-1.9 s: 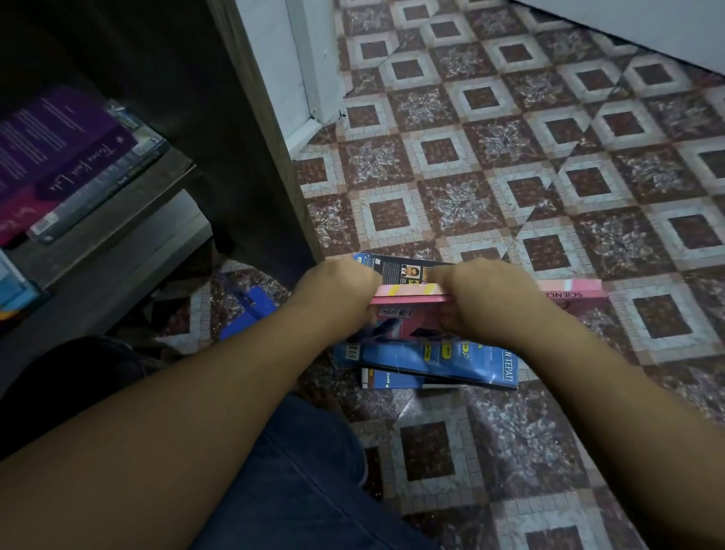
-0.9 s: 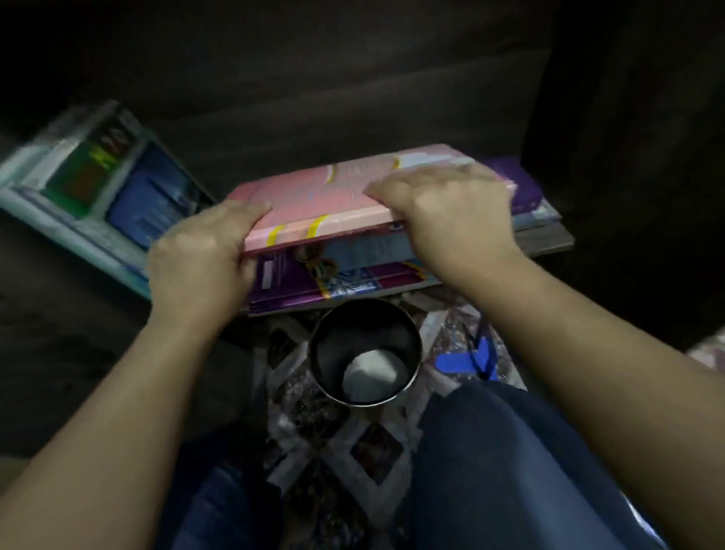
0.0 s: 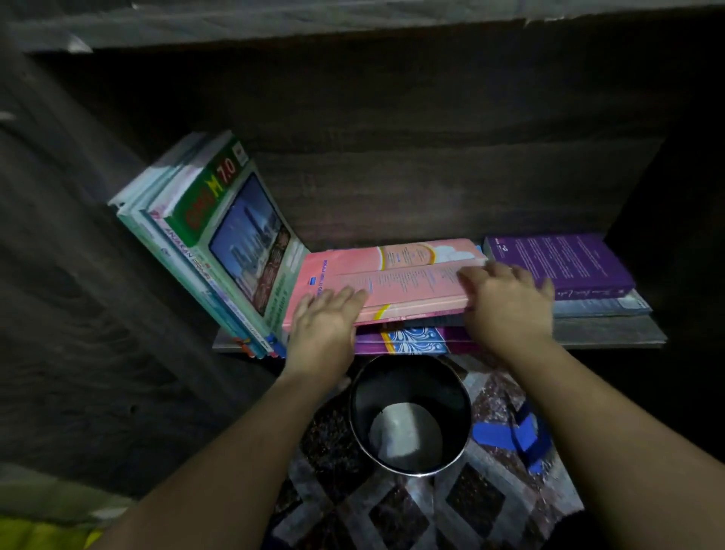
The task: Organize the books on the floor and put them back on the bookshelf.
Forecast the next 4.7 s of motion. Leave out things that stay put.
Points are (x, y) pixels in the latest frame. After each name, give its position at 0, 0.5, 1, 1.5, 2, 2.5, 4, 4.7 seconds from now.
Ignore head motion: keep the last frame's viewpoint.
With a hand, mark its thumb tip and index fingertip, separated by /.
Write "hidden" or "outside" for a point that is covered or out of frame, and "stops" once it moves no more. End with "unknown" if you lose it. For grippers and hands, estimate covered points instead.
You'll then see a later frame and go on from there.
pink science books: (385, 281) (361, 244) (300, 181) (286, 256) (163, 385) (11, 486) (111, 219) (120, 208)
green M 7.0 book bundle: (232, 238) (232, 238) (232, 238) (232, 238) (232, 238) (252, 273) (248, 235) (244, 236)
teal, white and orange book bundle: (176, 249) (176, 249) (176, 249) (176, 249) (176, 249) (204, 293) (184, 246) (183, 254)
left hand: (349, 320)/(362, 281) (362, 307)/(359, 243) (285, 199)/(246, 104) (275, 184)/(278, 111) (152, 262)/(150, 160) (20, 292)/(46, 186) (142, 276)/(48, 188) (141, 275)/(108, 216)
right hand: (470, 301)/(464, 266) (420, 260)/(405, 214) (390, 374)/(372, 318) (385, 371)/(371, 310) (319, 325)/(307, 279) (154, 272)/(128, 185) (255, 334)/(253, 265) (268, 324)/(254, 262)

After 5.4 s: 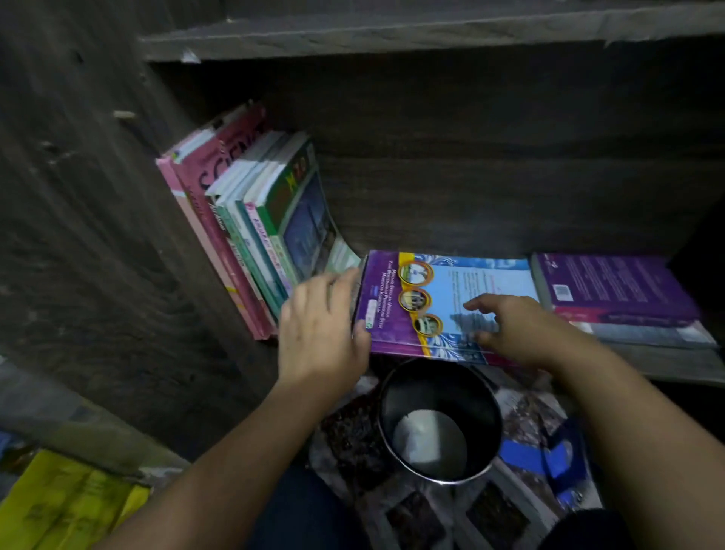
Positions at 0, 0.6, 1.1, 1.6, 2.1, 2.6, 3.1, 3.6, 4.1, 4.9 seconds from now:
purple and light blue workbooks: (447, 304) (463, 295) (466, 246) (350, 235) (339, 261) (257, 320) (132, 395) (162, 380) (211, 280) (230, 249)
green M 7.0 book bundle: (294, 227) (294, 227) (294, 227) (294, 227) (294, 227) (294, 227) (315, 286) (331, 283) (334, 287) (309, 244)
teal, white and orange book bundle: (249, 238) (249, 238) (249, 238) (249, 238) (249, 238) (249, 238) (264, 293) (292, 287) (299, 289) (266, 243)
left hand: (358, 324)/(344, 269) (414, 340)/(413, 314) (419, 292)/(420, 250) (317, 196)/(305, 103) (318, 181)/(323, 98) (233, 235)/(244, 143) (118, 263)/(150, 182) (134, 260)/(153, 192) (180, 192)/(179, 164) (223, 294)/(191, 152)
right hand: (472, 336)/(464, 304) (510, 349)/(487, 305) (492, 253)/(486, 210) (437, 350)/(424, 325) (427, 358)/(420, 331) (377, 294)/(369, 242) (225, 253)/(215, 175) (263, 217)/(267, 169) (273, 214)/(278, 174) (287, 275)/(315, 184)

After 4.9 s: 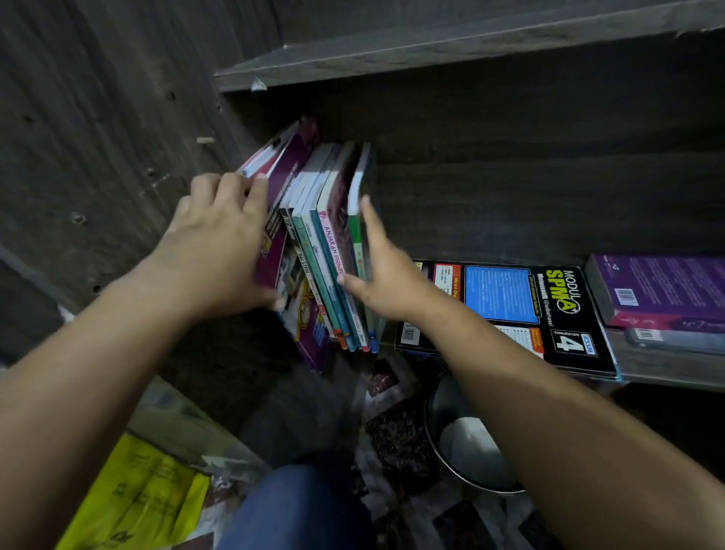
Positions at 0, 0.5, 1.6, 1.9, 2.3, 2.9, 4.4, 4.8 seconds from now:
purple and light blue workbooks: (289, 255) (293, 281) (273, 233) stops
black SPM and purple workbook bundle: (506, 312) (506, 312) (507, 315) (508, 306) (507, 233) (382, 239) (356, 241) (260, 304)
teal, white and orange book bundle: (319, 249) (312, 253) (304, 249) stops
left hand: (284, 297)/(257, 169) (282, 262)/(264, 169) (471, 361)/(449, 327) (462, 337)/(448, 322) (458, 278)/(446, 222) (340, 202)/(307, 166) (331, 240)/(314, 193) (250, 241)/(216, 202)
right hand: (339, 279)/(365, 193) (345, 295)/(354, 228) (589, 388)/(549, 312) (587, 310)/(566, 294) (523, 242)/(534, 191) (443, 342)/(431, 323) (357, 350)/(356, 277) (351, 393)/(322, 274)

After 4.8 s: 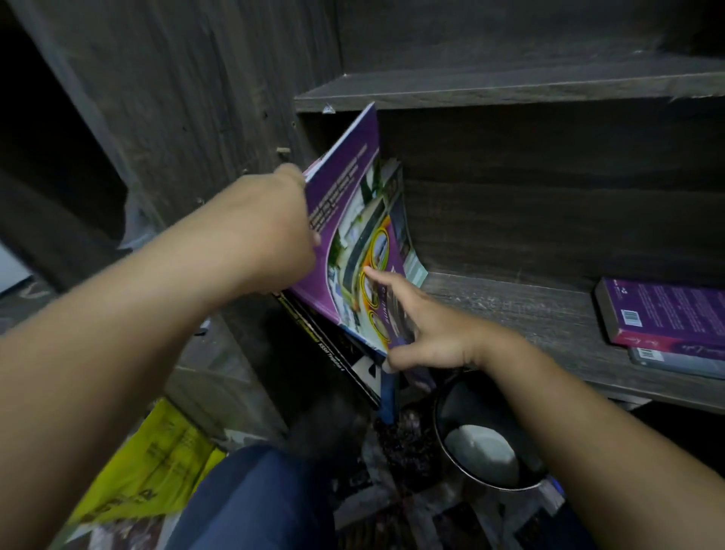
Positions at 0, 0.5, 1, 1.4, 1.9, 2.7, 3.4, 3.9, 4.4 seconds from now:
purple and light blue workbooks: (317, 231) (317, 231) (317, 231) (348, 259) (366, 245) (382, 243) (343, 236) stops
black SPM and purple workbook bundle: (351, 266) (285, 347) (280, 343) (272, 335) (299, 314) (354, 264) (346, 244) (333, 247) (330, 228)
green M 7.0 book bundle: (400, 227) (400, 227) (384, 287) (393, 280) (404, 285) (413, 281) (406, 245) (384, 247) (385, 243)
teal, white and orange book bundle: (342, 247) (342, 247) (360, 293) (370, 288) (381, 285) (390, 282) (384, 255) (359, 255) (358, 244)
left hand: (321, 230)/(297, 199) (271, 277)/(253, 239) (276, 277)/(297, 199) (260, 274)/(295, 196) (275, 269)/(309, 180) (339, 224)/(353, 153) (327, 301)/(337, 185) (326, 260)/(321, 168) (302, 203)/(303, 181)
right hand: (382, 366)/(364, 266) (350, 239)/(343, 178) (316, 224)/(316, 176) (341, 216)/(347, 182) (359, 221)/(373, 178) (375, 226)/(379, 181) (374, 252)/(422, 181) (363, 277)/(394, 209) (358, 295)/(395, 213)

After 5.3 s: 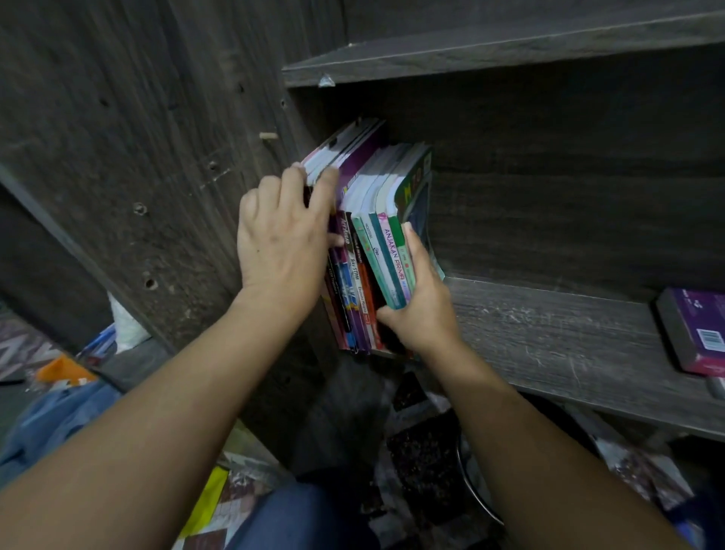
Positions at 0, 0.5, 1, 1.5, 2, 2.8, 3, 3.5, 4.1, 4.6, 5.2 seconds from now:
green M 7.0 book bundle: (402, 232) (404, 248) (408, 256) (408, 256) (418, 261) (422, 269) (419, 265) (403, 340) (322, 416) (359, 326) (383, 273)
teal, white and orange book bundle: (370, 249) (375, 271) (398, 203) (398, 203) (398, 203) (398, 203) (398, 203) (398, 203) (394, 275) (443, 270) (471, 271)
left hand: (333, 242)/(314, 169) (313, 252)/(298, 176) (340, 269)/(308, 204) (408, 266)/(385, 205) (389, 247)/(373, 243) (425, 293)/(384, 252) (456, 325)/(418, 207) (388, 303)/(409, 204) (318, 369)/(363, 282) (341, 246)/(374, 159) (372, 231)/(384, 159)
right hand: (380, 310)/(412, 220) (384, 338)/(417, 236) (401, 336)/(417, 241) (439, 295)/(423, 227) (488, 302)/(466, 246) (498, 308)/(474, 257) (485, 314)/(461, 265) (444, 282)/(435, 225) (351, 200)/(352, 205) (429, 235)/(436, 183) (456, 235)/(459, 184)

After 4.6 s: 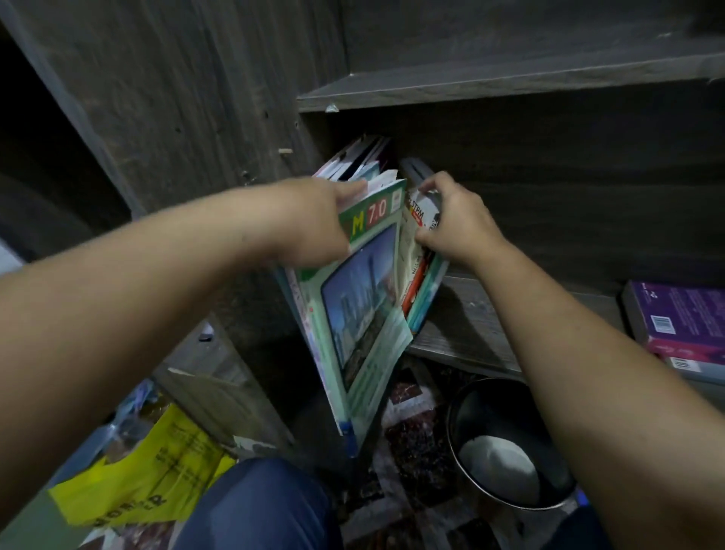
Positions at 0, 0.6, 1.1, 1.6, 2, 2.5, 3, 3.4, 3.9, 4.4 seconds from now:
green M 7.0 book bundle: (357, 301) (378, 263) (382, 256) (359, 257) stops
teal, white and orange book bundle: (423, 255) (446, 257) (428, 256) (389, 251) (385, 249) (383, 255) (388, 254) (390, 253) (390, 253) (399, 243)
left hand: (343, 235)/(369, 169) (368, 227)/(378, 169) (374, 280)/(372, 188) (341, 243)/(335, 155) (335, 268)/(329, 166) (336, 264)/(322, 170) (360, 259)/(322, 173) (367, 264)/(323, 169) (382, 278)/(359, 214) (389, 254)/(370, 243)
right hand: (416, 232)/(422, 189) (438, 232)/(441, 189) (422, 307)/(433, 236) (358, 328)/(413, 234) (360, 313)/(408, 231) (370, 312)/(411, 230) (390, 309)/(406, 232) (392, 298)/(404, 233) (413, 270)/(406, 229) (422, 260)/(403, 207)

